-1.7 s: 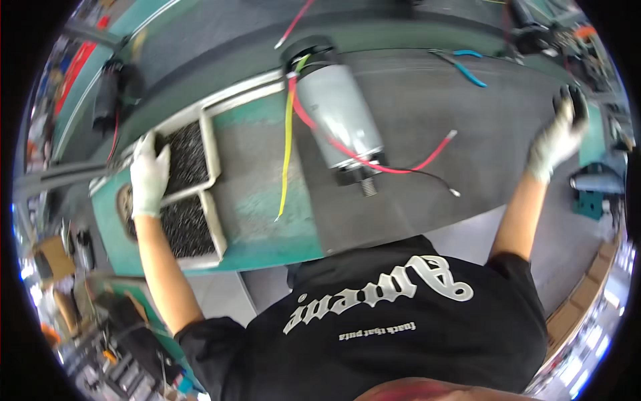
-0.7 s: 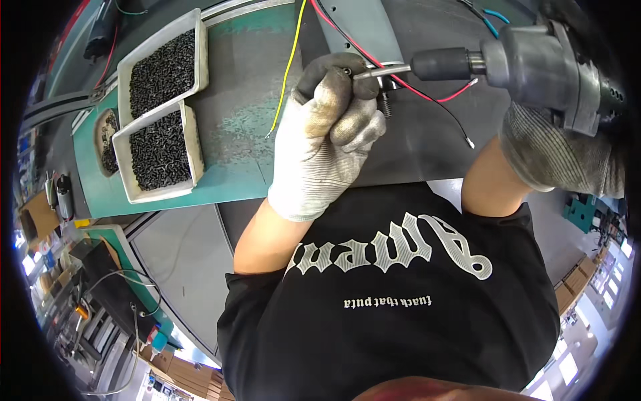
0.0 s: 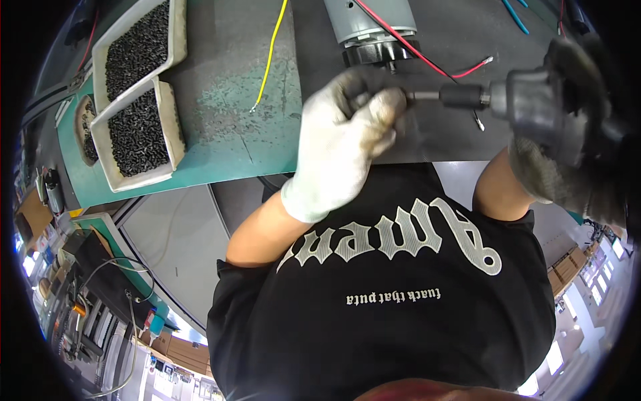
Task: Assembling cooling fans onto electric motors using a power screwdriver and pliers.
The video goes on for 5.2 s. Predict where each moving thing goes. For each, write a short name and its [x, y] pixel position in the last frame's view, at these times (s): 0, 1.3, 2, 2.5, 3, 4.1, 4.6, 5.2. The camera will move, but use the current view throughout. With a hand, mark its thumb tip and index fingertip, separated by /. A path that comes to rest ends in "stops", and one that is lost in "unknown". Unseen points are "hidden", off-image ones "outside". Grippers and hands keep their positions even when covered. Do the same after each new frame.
gray motor with fan and yellow wire: [372, 18] [372, 28] [446, 41] [443, 29] [471, 33] stops
power screwdriver: [556, 108] [522, 77] [550, 109] [546, 93] [564, 116] hidden hidden [603, 162]
small black screw: hidden hidden hidden hidden hidden [474, 81] [494, 126] [497, 114]
left hand: [391, 93]/[399, 93] [392, 87]/[398, 85] [437, 88]/[437, 84] [436, 83]/[435, 80] [372, 102]/[370, 101] [454, 65]/[478, 74] [472, 95]/[484, 128] [484, 85]/[497, 122]

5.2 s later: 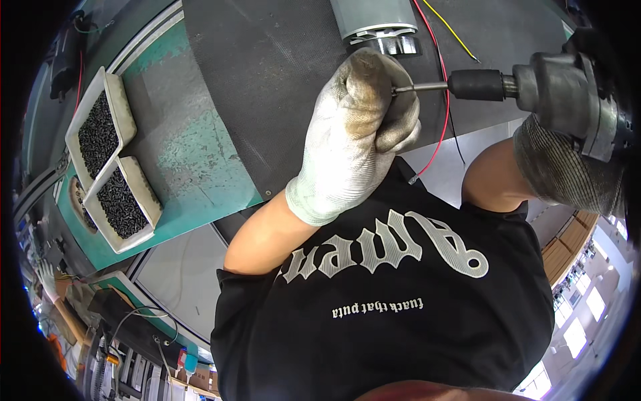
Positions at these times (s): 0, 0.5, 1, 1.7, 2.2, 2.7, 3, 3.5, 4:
gray motor with fan and yellow wire: [374, 15] [374, 15] [375, 23] [370, 7] outside outside stops
power screwdriver: [566, 92] [532, 101] [501, 55] [587, 77] hidden hidden hidden hidden hidden
small black screw: [395, 90] [410, 120] hidden hidden hidden hidden hidden hidden hidden
small retaining ring: hidden hidden hidden hidden hidden hidden hidden [72, 204] outside
left hand: [352, 67]/[408, 98] [395, 86]/[410, 129] [379, 76]/[402, 73] [397, 76]/[399, 75] [371, 106]/[372, 101] [83, 189]/[80, 192] [84, 185]/[80, 183] [71, 208]/[72, 201] outside

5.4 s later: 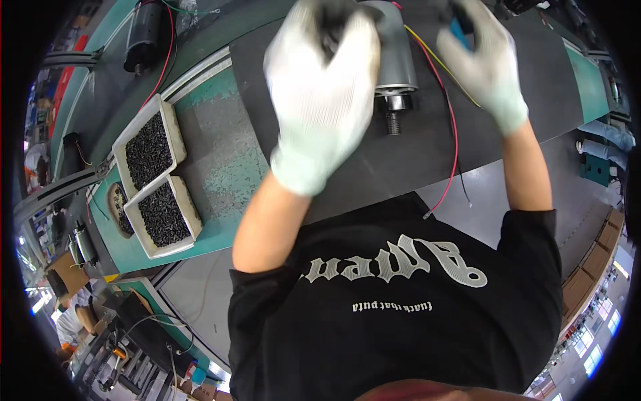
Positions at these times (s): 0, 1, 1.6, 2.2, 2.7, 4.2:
gray motor with fan and yellow wire: [391, 52] [426, 77] [420, 117] [396, 126] outside outside
gray motor with fan and green wire: [144, 35] [144, 35] [144, 35] [144, 35] [144, 35] [243, 75]
blue-handled pliers: [459, 28] [541, 60] [514, 33] [465, 55] stops
small retaining ring: hidden [433, 61] [436, 108] [402, 119] hidden hidden
left hand: [379, 12]/outside [472, 169]/outside [463, 204]/[420, 74] [461, 193]/[439, 81] [375, 191]/[367, 161] [136, 160]/[128, 158]
right hand: [454, 36]/outside [567, 93]/[518, 3] [523, 49]/outside [418, 174]/[413, 89] outside [362, 114]/[384, 120]

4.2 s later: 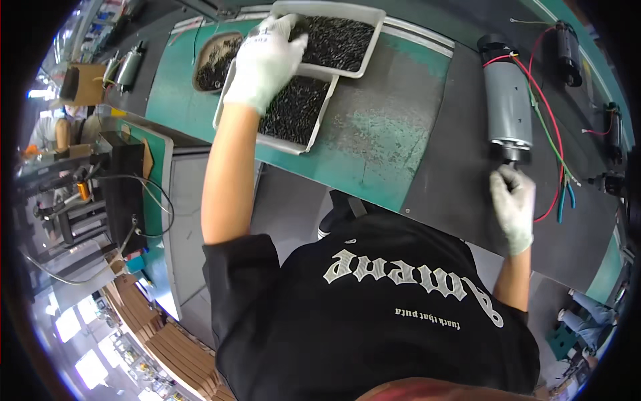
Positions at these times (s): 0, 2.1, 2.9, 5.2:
gray motor with fan and green wire: [507, 100] [523, 139] [499, 136] [523, 139]
power screwdriver: [613, 184] [585, 236] [573, 198] [579, 232]
left hand: [304, 37]/[292, 28] [527, 204]/[518, 200] [494, 174]/[490, 174] [269, 88]/[258, 74]

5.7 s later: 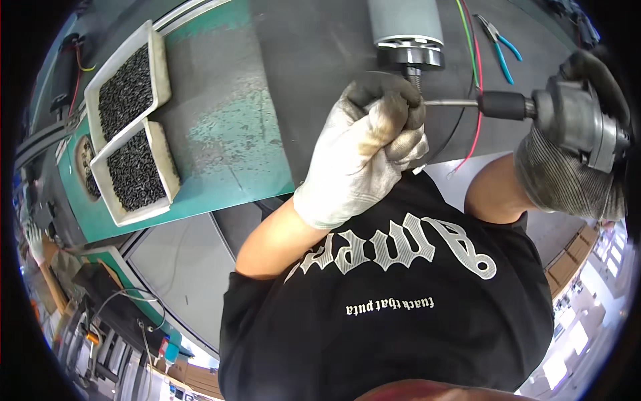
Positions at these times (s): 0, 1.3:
power screwdriver: [576, 118] [514, 78]
left hand: [371, 111]/[416, 98] [398, 76]/[416, 85]
right hand: [601, 122]/[597, 63] [526, 67]/[528, 48]

